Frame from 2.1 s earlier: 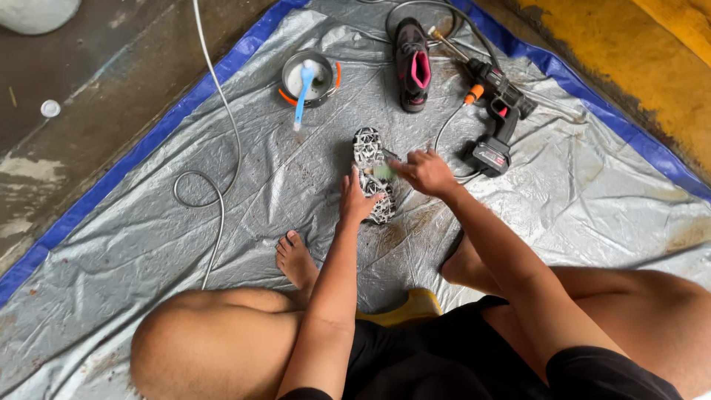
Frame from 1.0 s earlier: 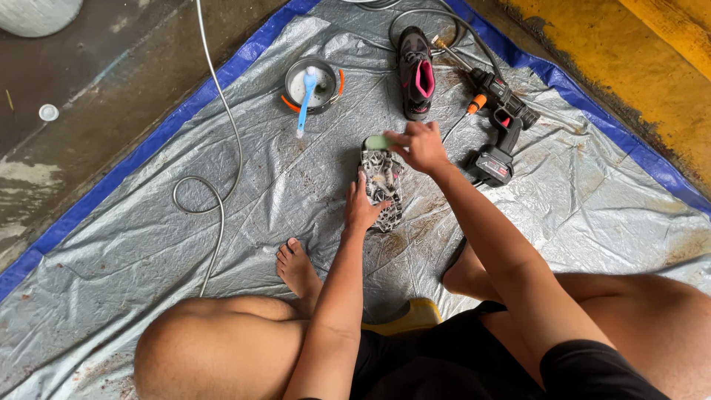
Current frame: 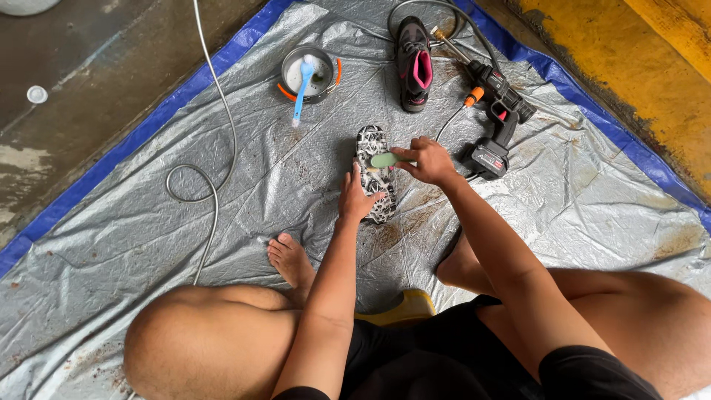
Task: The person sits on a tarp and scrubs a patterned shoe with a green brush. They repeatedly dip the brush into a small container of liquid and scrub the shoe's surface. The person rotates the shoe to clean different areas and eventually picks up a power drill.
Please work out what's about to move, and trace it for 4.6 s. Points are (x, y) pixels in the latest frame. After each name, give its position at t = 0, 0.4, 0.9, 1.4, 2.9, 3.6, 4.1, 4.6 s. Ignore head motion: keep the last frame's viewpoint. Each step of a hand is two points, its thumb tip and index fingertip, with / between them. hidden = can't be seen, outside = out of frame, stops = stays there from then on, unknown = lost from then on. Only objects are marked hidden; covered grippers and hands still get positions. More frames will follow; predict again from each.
black shoe with soapy patterned sole: (374, 176) (374, 178) (374, 179) (375, 172) (368, 169) (371, 161) (371, 161) (365, 159)
light green scrub brush: (386, 160) (383, 165) (374, 171) (373, 155) (388, 155) (393, 144) (394, 145) (381, 152)
left hand: (386, 195)/(353, 163) (386, 196)/(354, 164) (379, 195)/(351, 170) (380, 189)/(365, 166) (368, 152)/(342, 124) (377, 159)/(362, 121) (377, 162)/(362, 124) (371, 162)/(358, 123)
right hand: (394, 165)/(392, 152) (389, 170)/(388, 157) (381, 174)/(381, 163) (381, 161)/(379, 150) (385, 164)/(390, 156) (390, 154)/(399, 142) (385, 155)/(397, 141) (375, 165)/(386, 146)

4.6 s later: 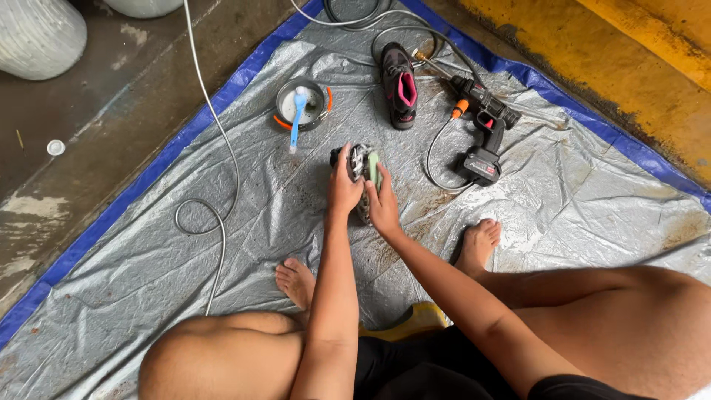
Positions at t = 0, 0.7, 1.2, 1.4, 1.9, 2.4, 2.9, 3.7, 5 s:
light green scrub brush: (373, 167) (386, 148) (377, 158) (367, 165) (378, 156) (380, 149) (374, 138) (374, 154) (370, 162)
right hand: (368, 179)/(378, 161) (388, 153)/(394, 145) (381, 156)/(392, 146) (368, 165)/(382, 154) (381, 154)/(395, 145) (383, 146)/(396, 133) (369, 139)/(386, 120) (369, 158)/(384, 135) (374, 163)/(389, 151)

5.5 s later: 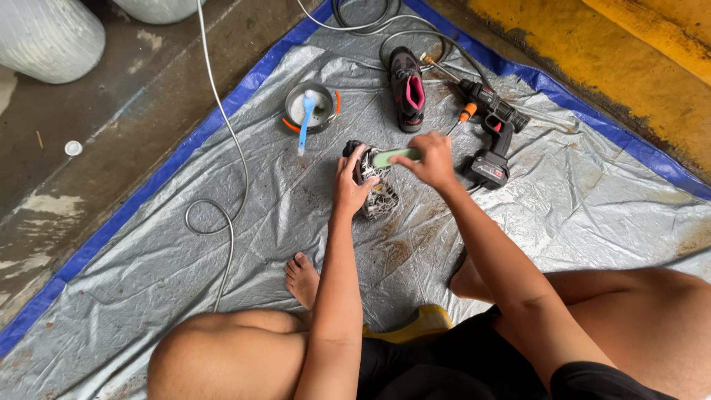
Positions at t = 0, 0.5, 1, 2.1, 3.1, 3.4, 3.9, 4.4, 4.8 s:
light green scrub brush: (390, 158) (372, 168) (389, 156) (386, 164) (404, 159) (383, 158) (381, 157) (389, 179) (385, 180)
right hand: (392, 161)/(409, 151) (373, 172)/(389, 160) (390, 157)/(411, 151) (387, 166)/(407, 165) (402, 160)/(422, 158) (385, 158)/(403, 157) (384, 159)/(391, 179) (391, 180)/(392, 202) (387, 180)/(388, 201)

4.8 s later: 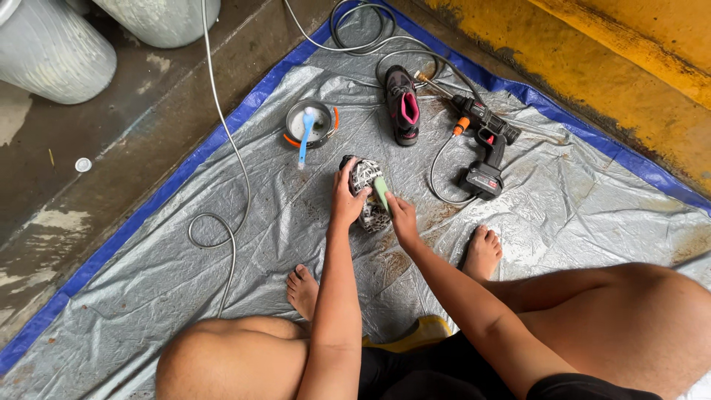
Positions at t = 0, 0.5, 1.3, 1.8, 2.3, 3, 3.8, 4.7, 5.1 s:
light green scrub brush: (381, 191) (376, 187) (366, 165) (381, 162) (372, 169) (379, 171) (383, 171) (369, 191) (377, 173)
left hand: (369, 189)/(354, 156) (368, 191)/(355, 156) (373, 193)/(356, 162) (375, 195)/(365, 161) (371, 186)/(362, 159) (378, 193)/(364, 160) (373, 192)/(359, 161) (388, 196)/(371, 168) (388, 199)/(374, 168)
right hand: (383, 191)/(385, 212) (381, 190)/(382, 210) (369, 169)/(384, 183) (381, 175)/(387, 190) (368, 179)/(365, 199) (383, 179)/(394, 197) (393, 168)/(393, 172) (363, 188)/(378, 173) (369, 171)/(393, 154)

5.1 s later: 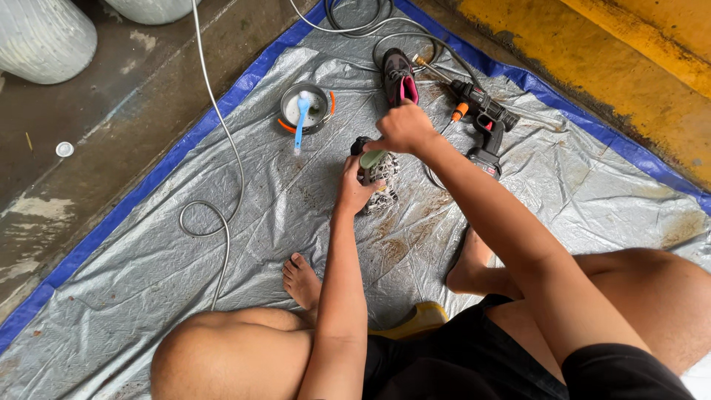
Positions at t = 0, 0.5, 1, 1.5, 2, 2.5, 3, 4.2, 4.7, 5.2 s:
light green scrub brush: (372, 158) (397, 155) (390, 172) (387, 176) (384, 179) (384, 173) (366, 163) (386, 153) (382, 151) (393, 154)
right hand: (364, 155)/(389, 138) (395, 150)/(400, 170) (386, 168)/(394, 191) (386, 170)/(387, 197) (384, 173)/(380, 196) (381, 166)/(377, 193) (361, 152)/(390, 158) (381, 144)/(415, 144) (382, 142)/(415, 144) (395, 152)/(397, 175)

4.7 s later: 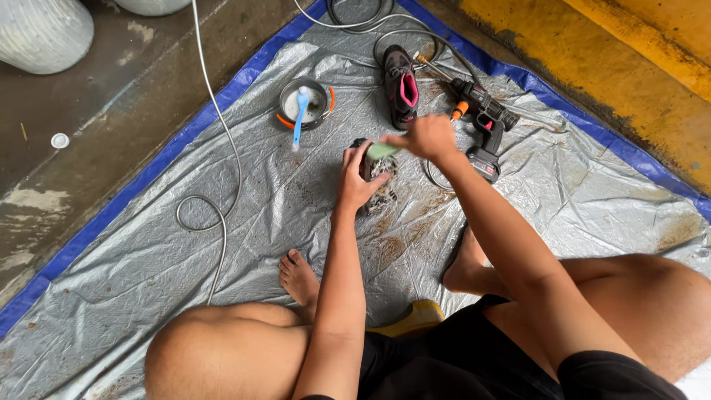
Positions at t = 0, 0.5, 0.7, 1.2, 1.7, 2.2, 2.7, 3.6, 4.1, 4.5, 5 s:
black shoe with soapy patterned sole: (378, 176) (374, 176) (365, 176) (347, 176) (344, 180) (346, 179) (343, 178) stops
light green scrub brush: (383, 150) (394, 154) (380, 141) (371, 155) (361, 161) (358, 155) (353, 151) (346, 157) (351, 159) (352, 158) (358, 157)
left hand: (390, 178)/(371, 142) (379, 178)/(361, 150) (373, 173)/(349, 145) (358, 164)/(333, 139) (354, 164)/(326, 142) (354, 165)/(330, 139) (351, 163)/(326, 140) (344, 166)/(322, 142) stops
right hand: (383, 141)/(417, 144) (396, 152)/(398, 174) (384, 144)/(395, 164) (376, 158)/(389, 179) (366, 162)/(376, 184) (363, 158)/(369, 173) (356, 157)/(360, 168) (353, 162)/(354, 175) (355, 165)/(350, 174) (357, 161)/(356, 176) (361, 165)/(358, 176)

